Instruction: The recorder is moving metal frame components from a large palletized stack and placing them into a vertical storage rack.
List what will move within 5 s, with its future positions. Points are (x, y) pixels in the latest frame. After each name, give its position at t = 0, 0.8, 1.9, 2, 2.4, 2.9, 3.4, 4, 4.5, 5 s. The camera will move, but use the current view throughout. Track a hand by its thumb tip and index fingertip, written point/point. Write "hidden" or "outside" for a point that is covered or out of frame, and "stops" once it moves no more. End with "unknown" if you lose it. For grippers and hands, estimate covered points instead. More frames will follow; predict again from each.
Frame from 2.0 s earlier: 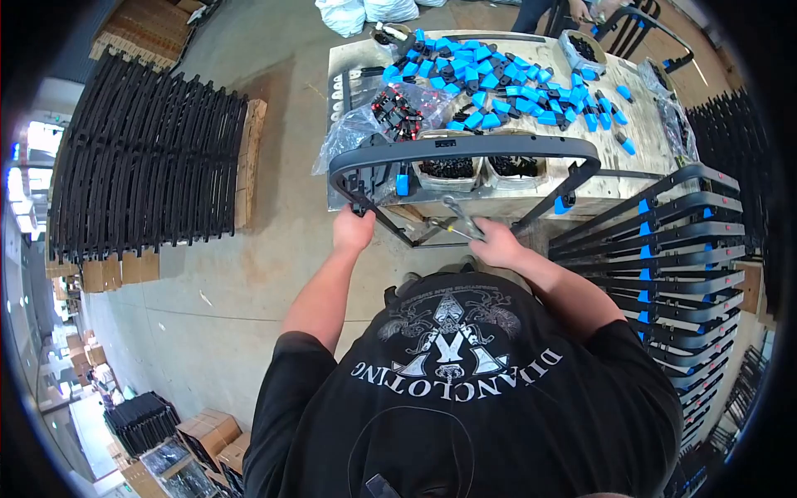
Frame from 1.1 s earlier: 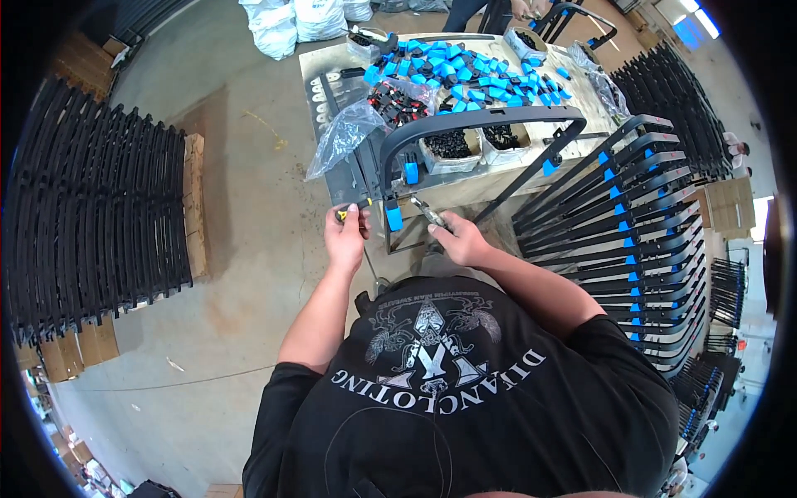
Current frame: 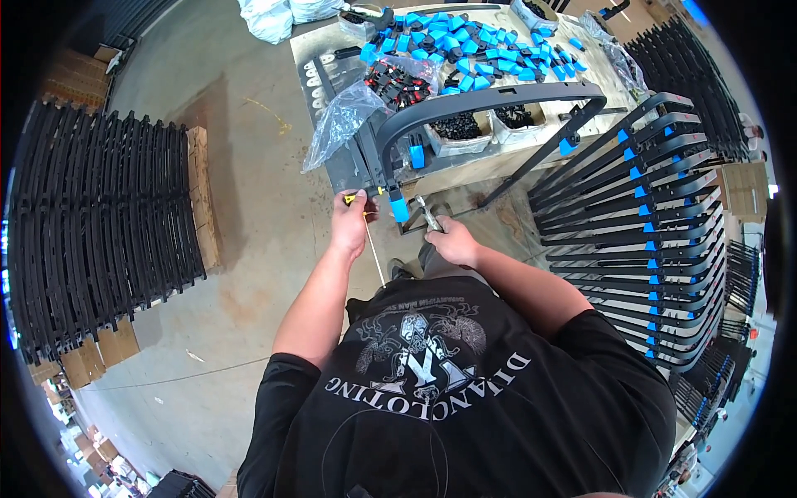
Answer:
silver ratchet wrench: (431, 219) (408, 207) (498, 231) (510, 254) (487, 216) (543, 212) (574, 185) (538, 105) hidden hidden
yellow and black T-handle hex key: (362, 205) (368, 206) (340, 215) (318, 215) (472, 205) (545, 216) (573, 180) (534, 96) hidden hidden
left hand: (361, 192)/(361, 195) (363, 191)/(363, 199) (353, 212)/(360, 220) (326, 218)/(337, 225) (486, 233)/(481, 231) (399, 216)/(358, 187) (398, 193)/(361, 180) (376, 281)/(365, 282) (345, 212)/(333, 209) (397, 98)/(395, 105)
right hand: (429, 235)/(432, 232) (407, 229)/(412, 208) (489, 244)/(490, 239) (499, 259)/(500, 255) (467, 246)/(474, 215) (543, 235)/(542, 230) (571, 198)/(572, 194) (536, 115)/(543, 105) (585, 64)/(584, 59) (550, 61)/(554, 59)

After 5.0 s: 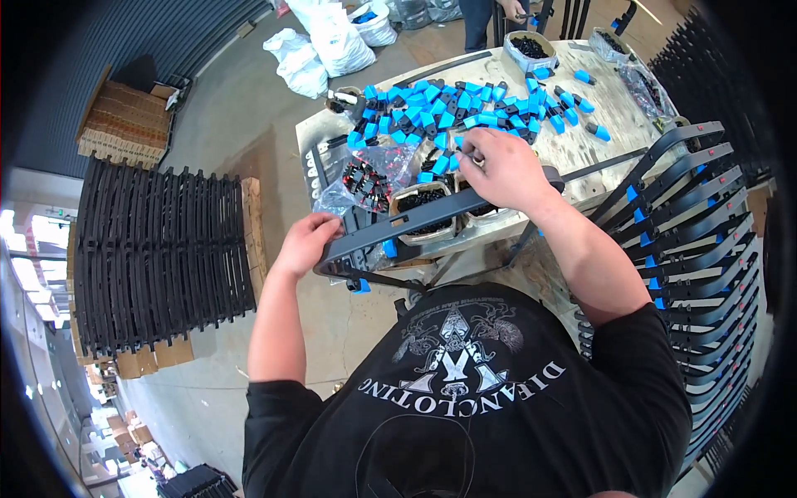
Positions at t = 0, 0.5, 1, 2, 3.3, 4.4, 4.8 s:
black metal frame with blue clips: (430, 213) (446, 219) (436, 209) (427, 205) (434, 228) (507, 415) (532, 497)
small red and black switch: hidden (353, 175) (355, 205) (393, 222) (400, 263) (482, 456) outside
left hand: (335, 221)/(341, 222) (353, 192)/(351, 181) (360, 212)/(350, 201) (395, 227)/(391, 214) (340, 281)/(329, 285) (430, 376)/(434, 351) (542, 484)/(551, 483)
right hand: (465, 158)/(473, 152) (470, 155)/(478, 151) (465, 155)/(474, 148) (462, 157)/(471, 150) (549, 190)/(543, 193) outside/(525, 497) outside

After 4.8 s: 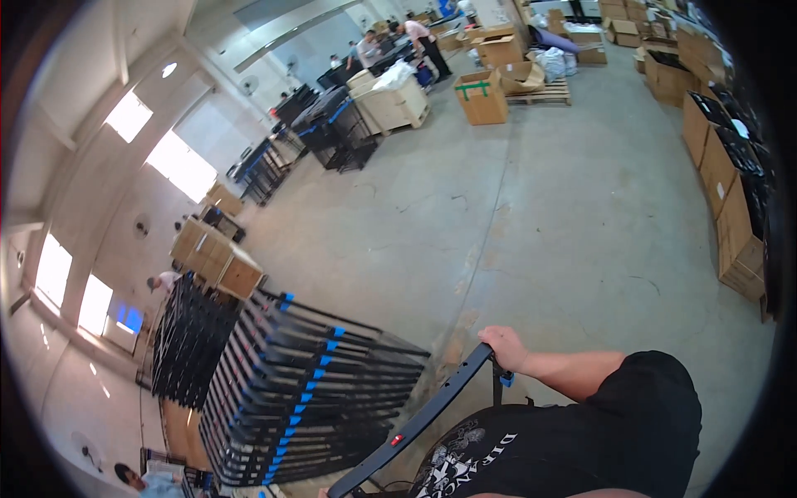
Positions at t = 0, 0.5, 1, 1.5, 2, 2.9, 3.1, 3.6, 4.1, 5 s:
black metal frame with blue clips: (417, 422) (428, 297) (391, 222) (340, 206) (306, 234) (291, 300) (288, 303) (288, 303) (288, 303) hidden
small red and black switch: (396, 439) (385, 297) (360, 217) (323, 200) (288, 232) (279, 287) (273, 287) (273, 287) (273, 287) hidden
left hand: (347, 487)/(339, 484) (346, 331)/(348, 332) (339, 243)/(334, 251) (315, 246)/(311, 251) (308, 275)/(307, 276) (319, 316)/(318, 320) (316, 311)/(311, 325) (444, 257)/(450, 259) (465, 325)/(471, 321) (574, 366)/(575, 360)
right hand: (481, 336)/(486, 348) (502, 231)/(508, 246) (457, 162)/(459, 172) (357, 143)/(362, 148) (286, 198)/(293, 199) (261, 282)/(268, 285) (259, 279)/(261, 281) (354, 264)/(353, 258) (375, 308)/(373, 309) (420, 461)/(421, 461)

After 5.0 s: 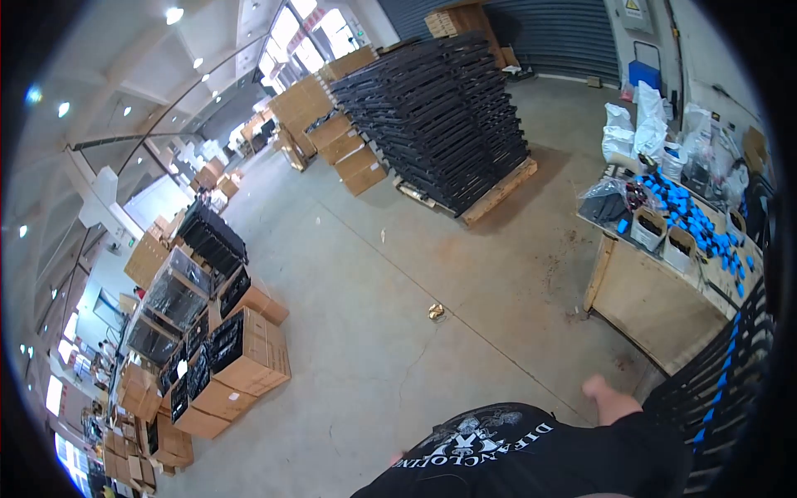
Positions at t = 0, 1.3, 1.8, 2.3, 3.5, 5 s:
bare black metal frame: hidden hidden (353, 76) (364, 72) (367, 62) (507, 115)
left hand: (409, 438)/(407, 442) (421, 268)/(420, 272) (371, 187)/(372, 188) (349, 69)/(355, 71) (390, 64)/(386, 64) (492, 108)/(500, 107)
right hand: (589, 398)/(589, 397) (513, 204)/(517, 207) (510, 203)/(511, 204) (501, 206)/(503, 210) (433, 62)/(431, 70) (490, 136)/(495, 143)

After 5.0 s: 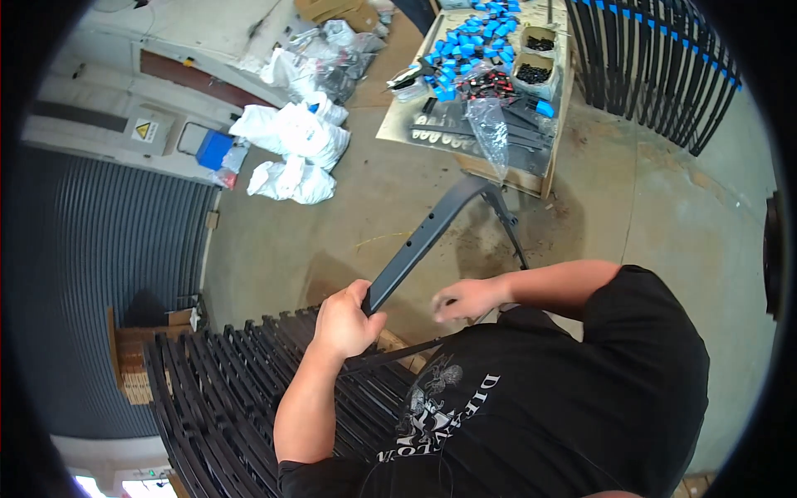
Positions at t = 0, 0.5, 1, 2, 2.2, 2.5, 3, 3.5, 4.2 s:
bare black metal frame: (396, 271) (435, 211) (411, 148) (431, 83) stops
left hand: (379, 314)/(370, 291) (402, 232)/(406, 213) (384, 143)/(387, 135) (402, 321)/(400, 322) (378, 341)/(374, 339) (302, 403)/(287, 401) (395, 468)/(390, 463) (465, 490)/(462, 488) outside
right hand: (439, 324)/(438, 315) (575, 218)/(578, 200) (486, 195)/(489, 175) (548, 237)/(557, 237) (513, 252)/(519, 245) (528, 235)/(524, 231) (465, 295)/(467, 296) (476, 315)/(478, 305) (462, 387)/(462, 376)

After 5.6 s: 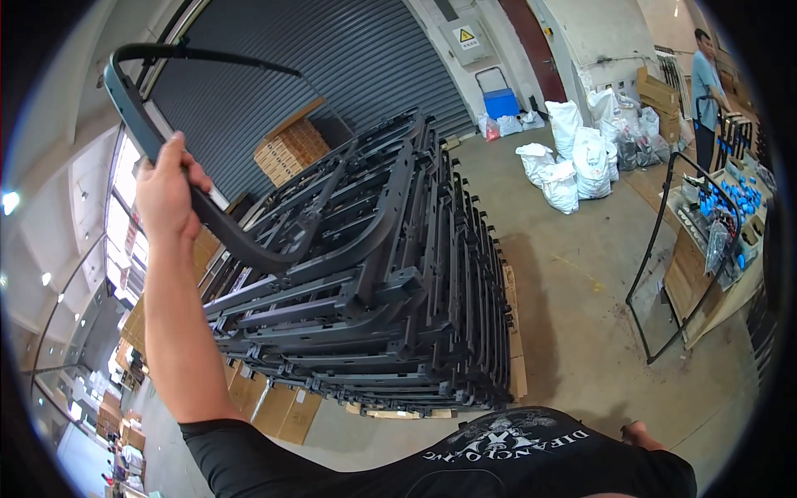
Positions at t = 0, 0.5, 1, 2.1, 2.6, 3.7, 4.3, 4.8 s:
bare black metal frame: (184, 189) (84, 423) outside (309, 485) (585, 307) (723, 266) (684, 211) (702, 205)
right hand: (623, 428)/(623, 434) (529, 380)/(525, 376) (326, 394)/(319, 377) (662, 343)/(653, 366) unknown

